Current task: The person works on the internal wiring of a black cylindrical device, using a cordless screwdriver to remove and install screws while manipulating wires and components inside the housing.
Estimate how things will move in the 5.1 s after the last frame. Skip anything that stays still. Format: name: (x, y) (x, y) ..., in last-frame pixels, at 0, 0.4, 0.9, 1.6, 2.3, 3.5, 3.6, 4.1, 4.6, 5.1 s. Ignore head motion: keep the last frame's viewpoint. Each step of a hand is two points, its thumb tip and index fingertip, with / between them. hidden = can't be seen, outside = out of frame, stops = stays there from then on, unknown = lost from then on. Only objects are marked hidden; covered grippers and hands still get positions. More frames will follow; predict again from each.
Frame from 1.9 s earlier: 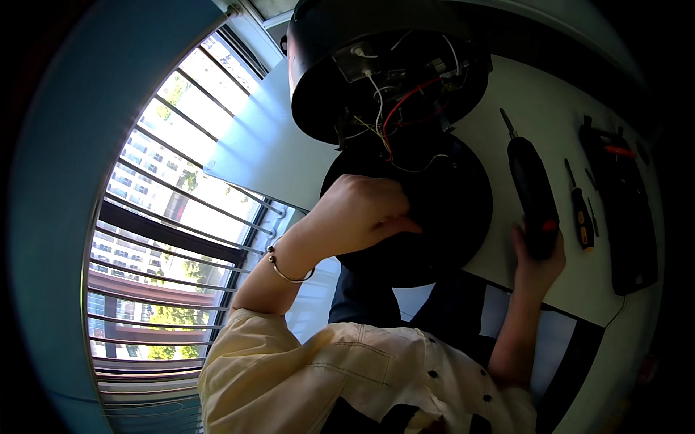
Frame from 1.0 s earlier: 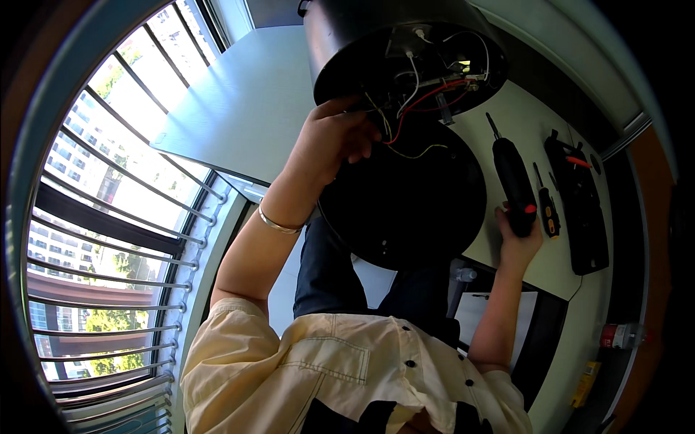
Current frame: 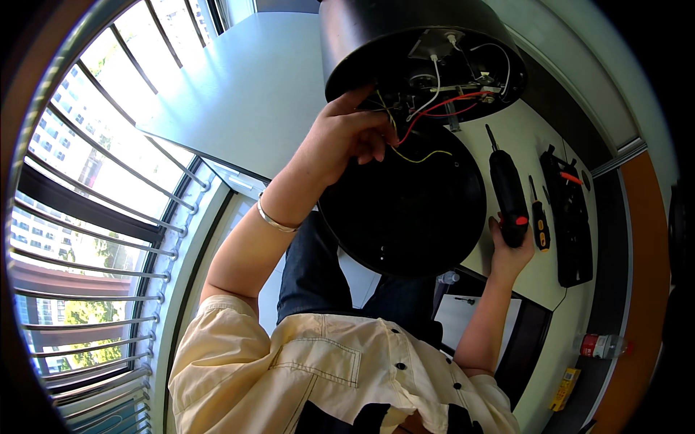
black cordless screwdriver: (508, 193) (509, 192) (510, 193) (499, 193) (493, 194) (489, 195) (490, 194) (492, 191) (500, 190) (511, 194)
round black base cover: (402, 199) (402, 199) (402, 199) (402, 199) (402, 199) (402, 199) (402, 199) (403, 199) (390, 203) (383, 200)
left hand: (382, 115)/(379, 89) (379, 117)/(379, 92) (382, 153)/(383, 160) (345, 206)/(341, 193) (324, 96)/(304, 64) (336, 91)/(325, 65) (335, 106)/(325, 70) (318, 162)/(332, 136) (303, 159)/(317, 138) (292, 147)/(309, 133)

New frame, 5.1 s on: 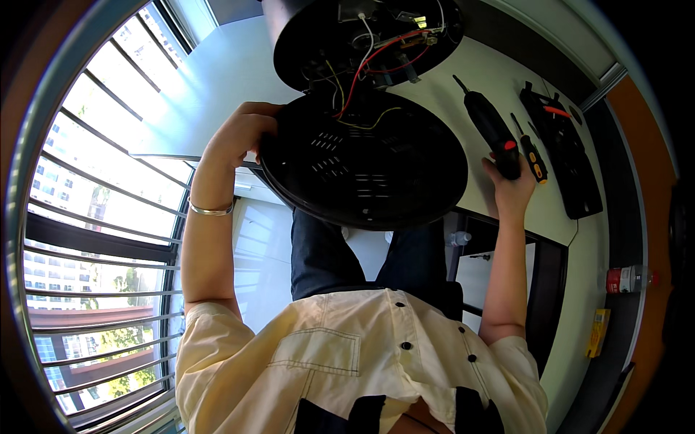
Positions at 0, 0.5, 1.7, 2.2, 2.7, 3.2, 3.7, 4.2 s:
black cordless screwdriver: (493, 130) (498, 136) (453, 165) (411, 161) (391, 160) (386, 163) (391, 177) (397, 190)
round black base cover: (364, 158) (358, 163) (370, 161) (377, 159) (383, 158) (388, 153) (390, 150) (391, 145)
left hand: (270, 130)/(284, 116) (267, 127)/(284, 110) (290, 145)/(296, 115) (301, 153)/(307, 125) (311, 155)/(313, 130) (321, 146)/(315, 132) (311, 129)/(317, 116) (317, 127)/(318, 124)
right hand: (486, 161)/(499, 151) (491, 166)/(501, 158) (483, 191)/(486, 161) (462, 176)/(444, 144) (444, 170)/(423, 142) (436, 181)/(419, 148) (435, 200)/(426, 167) (434, 222)/(433, 191)

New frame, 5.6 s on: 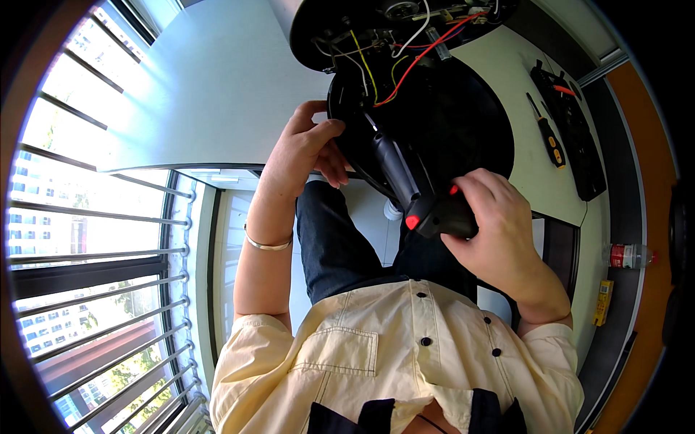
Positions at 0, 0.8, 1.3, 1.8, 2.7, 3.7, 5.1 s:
black cordless screwdriver: (408, 184) (404, 183) (400, 183) (402, 183) (400, 184) (400, 182) (394, 179)
right hand: (452, 224)/(459, 190) (447, 225)/(456, 191) (443, 226)/(451, 193) (443, 228)/(452, 197) (446, 227)/(455, 202) (447, 225)/(457, 200) (413, 227)/(438, 207)

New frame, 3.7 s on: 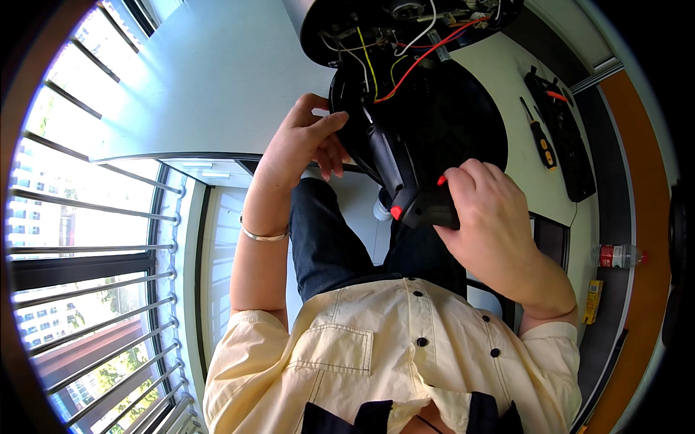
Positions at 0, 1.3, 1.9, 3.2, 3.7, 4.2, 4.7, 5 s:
black cordless screwdriver: (399, 176) (394, 172) (392, 175) (388, 172) (389, 176) (388, 181) (428, 186) (475, 182)
right hand: (444, 219)/(455, 193) (411, 220)/(436, 201) (439, 211)/(450, 204) (430, 224)/(443, 194) (433, 212)/(446, 205) (444, 197)/(454, 205) (458, 225)/(468, 193) (485, 234)/(487, 215)

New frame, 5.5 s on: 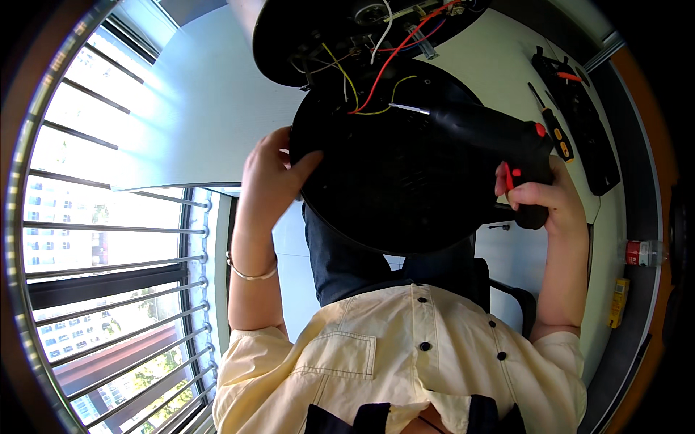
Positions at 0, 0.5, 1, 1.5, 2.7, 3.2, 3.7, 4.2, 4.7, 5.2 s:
black cordless screwdriver: (495, 133) (476, 101) (453, 84) (445, 88) (445, 86) (443, 89) (443, 76) (450, 75) (448, 81) (447, 83)
round black base cover: (391, 158) (372, 179) (363, 187) (354, 199) stops
left hand: (313, 155)/(298, 136) (280, 136)/(286, 118) (278, 129)/(284, 115) (274, 136)/(279, 118) stops
right hand: (521, 194)/(503, 172) (507, 149)/(485, 139) (497, 129)/(475, 123) (481, 127)/(467, 124) (468, 118)/(462, 121) (482, 123)/(470, 113) (466, 112)/(464, 118) (469, 110)/(466, 113) (488, 120)/(481, 121) (477, 123)/(465, 123)

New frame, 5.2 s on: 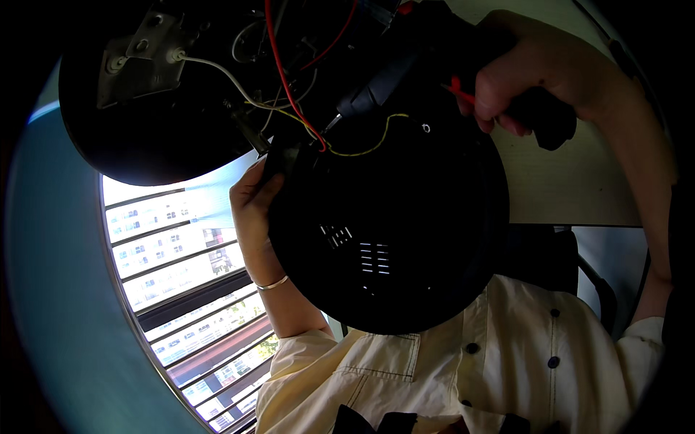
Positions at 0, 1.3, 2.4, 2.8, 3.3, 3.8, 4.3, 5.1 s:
black cordless screwdriver: (413, 56) (418, 53) (414, 48) (416, 50) (410, 51) (411, 54) (427, 55) (550, 51)
round black base cover: (388, 210) (389, 210) (391, 209) (391, 207) (390, 207) (389, 206) (387, 204) (387, 175)
right hand: (485, 113)/(474, 109) (485, 104)/(490, 110) (463, 79)/(465, 98) (466, 90)/(478, 106) (459, 84)/(472, 103) (462, 107)/(480, 119) (492, 126)/(491, 95) (578, 99)/(588, 73)

